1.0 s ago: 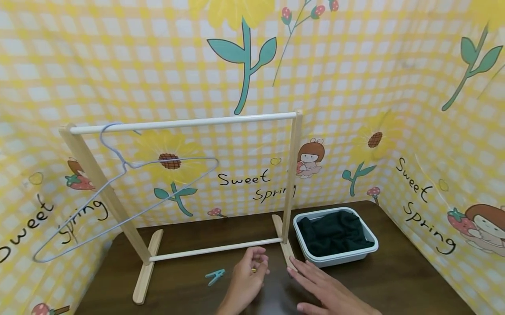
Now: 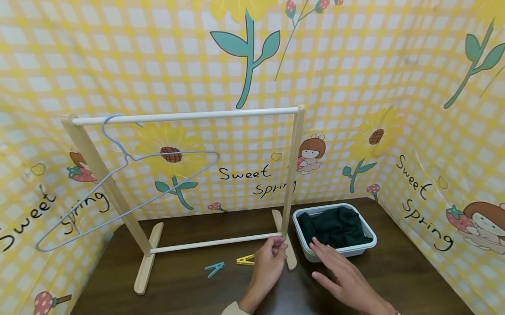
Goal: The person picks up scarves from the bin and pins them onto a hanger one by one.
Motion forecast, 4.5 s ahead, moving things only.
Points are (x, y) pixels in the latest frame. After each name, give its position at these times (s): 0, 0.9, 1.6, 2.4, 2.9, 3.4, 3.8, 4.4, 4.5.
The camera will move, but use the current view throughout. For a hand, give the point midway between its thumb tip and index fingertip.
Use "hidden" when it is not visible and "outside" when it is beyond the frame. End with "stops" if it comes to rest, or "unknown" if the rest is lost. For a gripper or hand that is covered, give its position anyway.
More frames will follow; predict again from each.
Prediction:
left hand: (277, 242) (288, 237) (291, 236) (290, 230) (295, 233) stops
right hand: (303, 257) (316, 244) (326, 232) (334, 219) (337, 219) (345, 211) (348, 209) (344, 213) (342, 214)

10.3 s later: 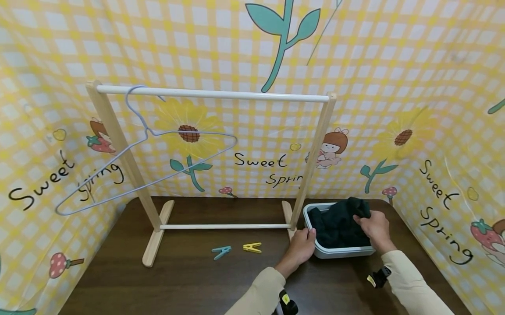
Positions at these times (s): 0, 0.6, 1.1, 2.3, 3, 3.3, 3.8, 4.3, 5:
dark green scarf: (340, 223) (342, 223) (345, 223) (350, 225) (353, 224) (354, 223) (355, 220) (358, 218) (362, 216)
right hand: (347, 218) (349, 217) (350, 211) (355, 205) (359, 205) (362, 199) (367, 196) (373, 191) (381, 186)

